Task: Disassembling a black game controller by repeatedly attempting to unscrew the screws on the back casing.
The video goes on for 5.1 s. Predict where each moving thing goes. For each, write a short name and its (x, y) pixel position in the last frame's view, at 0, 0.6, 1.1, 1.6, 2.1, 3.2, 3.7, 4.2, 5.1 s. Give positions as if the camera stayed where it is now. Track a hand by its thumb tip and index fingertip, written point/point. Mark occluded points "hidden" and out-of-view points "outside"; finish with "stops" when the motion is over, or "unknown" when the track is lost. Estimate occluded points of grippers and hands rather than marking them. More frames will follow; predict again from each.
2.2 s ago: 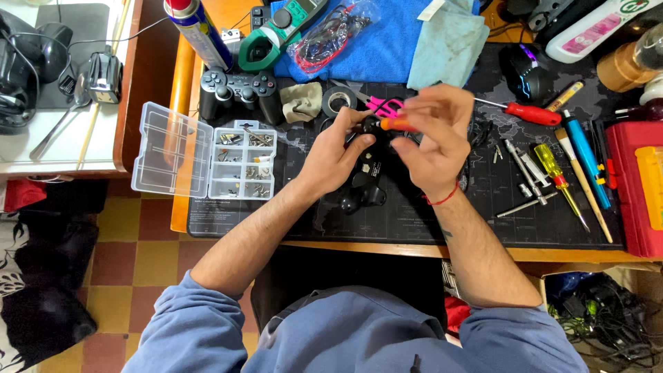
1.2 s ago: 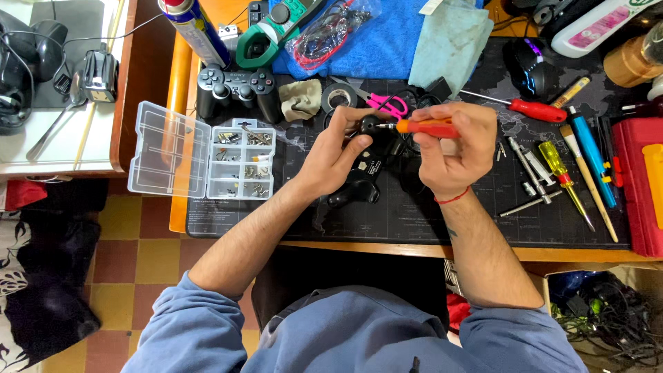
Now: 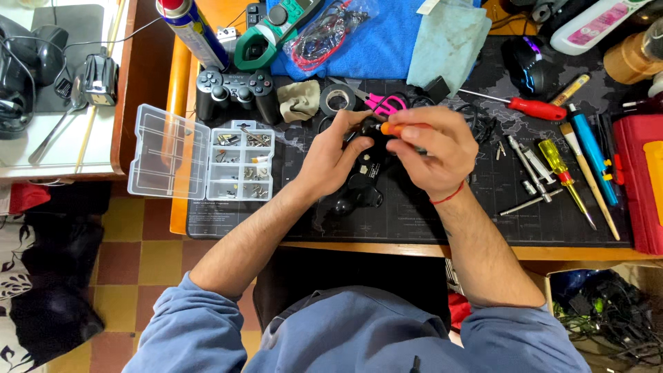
black wired game controller: (365, 169) (364, 169) (365, 166) (366, 165) (366, 167) (352, 162) (348, 171) (341, 177) (342, 179)
orange-handled screwdriver: (395, 130) (391, 128) (404, 131) (393, 132) (390, 129) (400, 108) (407, 134) (407, 137) (405, 143)
left hand: (369, 136)/(367, 113) (367, 136)/(366, 117) (363, 130)/(368, 112) (366, 134)/(366, 113) (368, 134)/(364, 114) (358, 125)/(350, 102) (373, 143)/(369, 117) (370, 144)/(368, 121) (370, 147)/(366, 127)
right hand: (388, 138)/(402, 133) (385, 134)/(399, 119) (405, 135)/(426, 123) (393, 135)/(406, 133) (387, 129)/(398, 127) (412, 107)/(410, 93) (412, 134)/(404, 148) (397, 142)/(393, 145) (395, 148)/(397, 135)

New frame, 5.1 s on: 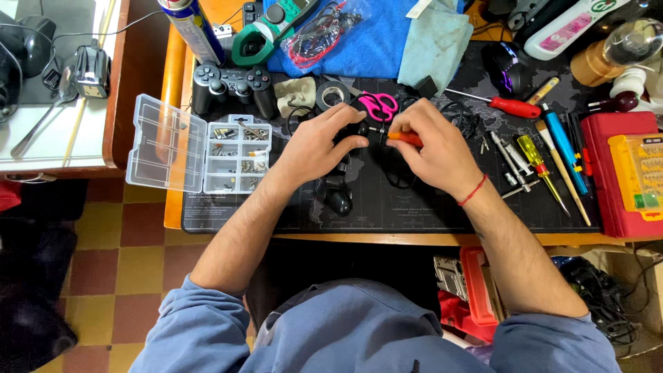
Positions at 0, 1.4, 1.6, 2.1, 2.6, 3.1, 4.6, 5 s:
black wired game controller: (341, 169) (347, 151) (349, 152) (350, 155) (349, 156) (351, 156) (341, 148) (340, 150)
orange-handled screwdriver: (400, 136) (421, 110) (420, 112) (413, 126) (406, 128) (399, 133) (400, 115) (399, 116)
left hand: (368, 138)/(364, 120) (346, 115)/(358, 98) (345, 117)/(357, 100) (346, 120)/(358, 102) (350, 120)/(363, 102) (354, 125)/(363, 105) (362, 122)/(360, 93) (362, 123)/(360, 94)
right hand: (390, 140)/(392, 128) (417, 115)/(442, 100) (415, 120)/(435, 106) (401, 129)/(431, 123) (399, 133)/(417, 124) (390, 138)/(405, 128) (394, 113)/(394, 107) (396, 115)/(396, 109)

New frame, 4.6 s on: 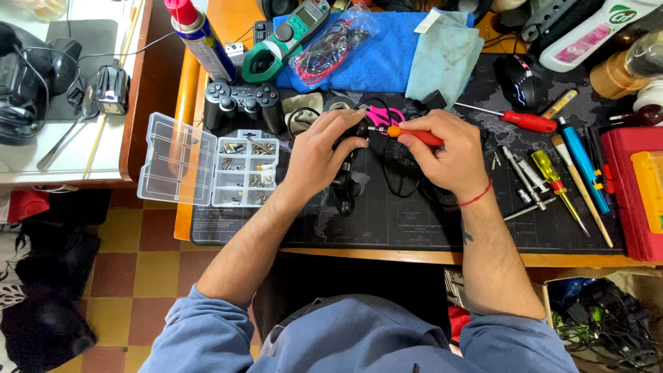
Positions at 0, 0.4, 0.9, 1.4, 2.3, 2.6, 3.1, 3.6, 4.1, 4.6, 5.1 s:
left hand: (367, 140)/(365, 112) (367, 141)/(365, 113) (367, 141)/(363, 113) (373, 149)/(372, 119) (370, 145)/(369, 122) (370, 147)/(367, 122) (373, 152)/(371, 127) (370, 148)/(366, 122) stops
right hand: (399, 131)/(399, 125) (402, 133)/(401, 127) (400, 132)/(398, 126) (407, 141)/(399, 134) (396, 148)/(394, 139) (398, 139)/(395, 136) (398, 136)/(397, 138) (387, 140)/(397, 133) (398, 121)/(402, 130) (391, 140)/(395, 127) (388, 137)/(392, 132)

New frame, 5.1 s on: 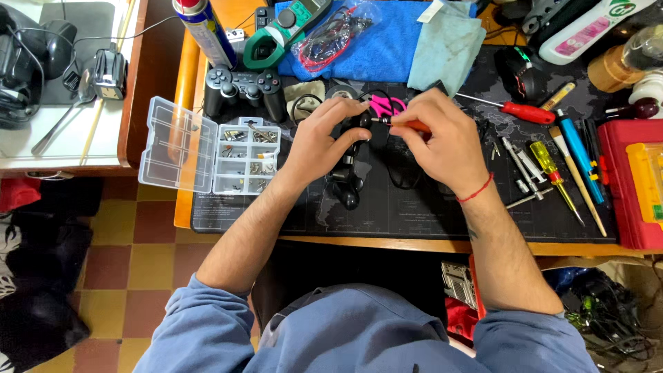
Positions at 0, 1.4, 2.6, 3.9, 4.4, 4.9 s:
black wired game controller: (348, 162) (349, 162) (356, 156) (360, 159) stops
orange-handled screwdriver: (404, 122) (406, 121) (395, 103) (401, 109) (400, 107) (423, 109)
left hand: (371, 131)/(368, 106) (372, 132)/(368, 106) (361, 125)/(354, 107) (366, 127)/(359, 110) (368, 128)/(364, 107) (363, 125)/(367, 105)
right hand: (392, 124)/(396, 119) (390, 124)/(392, 108) (407, 106)/(414, 82) (416, 113)/(422, 97) (414, 108)/(432, 84) (439, 107)/(464, 81)

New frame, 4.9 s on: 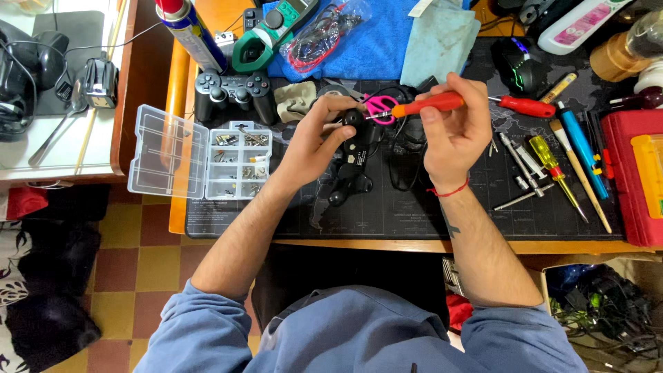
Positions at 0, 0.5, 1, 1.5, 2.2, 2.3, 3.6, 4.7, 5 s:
orange-handled screwdriver: (412, 108) (399, 128) (396, 126) (394, 125) (384, 128) (383, 128) (388, 117) stops
right hand: (429, 105)/(453, 77) (400, 134)/(425, 113) (398, 131)/(420, 112) (397, 130)/(416, 111) (386, 134)/(402, 116) (385, 135)/(403, 116) (401, 119)/(414, 83) (400, 126)/(409, 99) (407, 119)/(417, 92)

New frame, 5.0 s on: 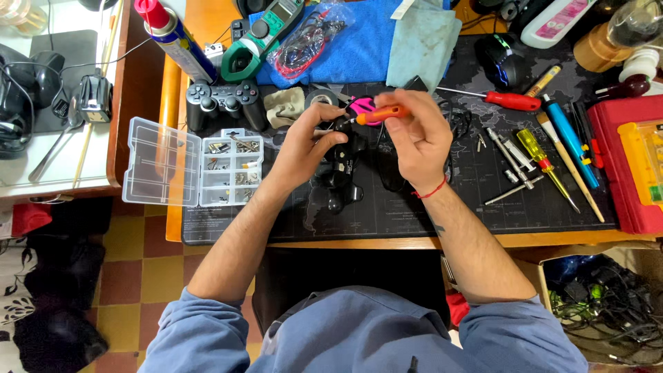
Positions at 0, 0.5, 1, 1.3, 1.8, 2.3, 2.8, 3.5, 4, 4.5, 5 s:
black wired game controller: (341, 165) (345, 167) (348, 169) (348, 170) (351, 170) (353, 168) (353, 167) (352, 181) (347, 177) (356, 174) (356, 174)
orange-handled screwdriver: (373, 116) (376, 117) (373, 122) (373, 126) (373, 125) (391, 130) (382, 131) (378, 95) (367, 123) (472, 157) (485, 160)
left hand: (344, 135)/(340, 116) (347, 135)/(343, 120) (346, 139)/(344, 119) (347, 140)/(347, 119) (348, 142)/(348, 117) (347, 141)/(348, 118) (346, 142)/(347, 118) (336, 175)/(325, 150) (330, 181)/(308, 178) (361, 194)/(349, 187) (413, 212)/(417, 210)
right hand: (390, 118)/(397, 90) (386, 118)/(411, 83) (387, 127)/(399, 104) (380, 131)/(390, 115) (382, 131)/(394, 109) (409, 136)/(429, 115) (391, 138)/(409, 121) (390, 104)/(413, 101) (378, 135)/(401, 140) (472, 175)/(490, 190) (481, 176)/(496, 187)

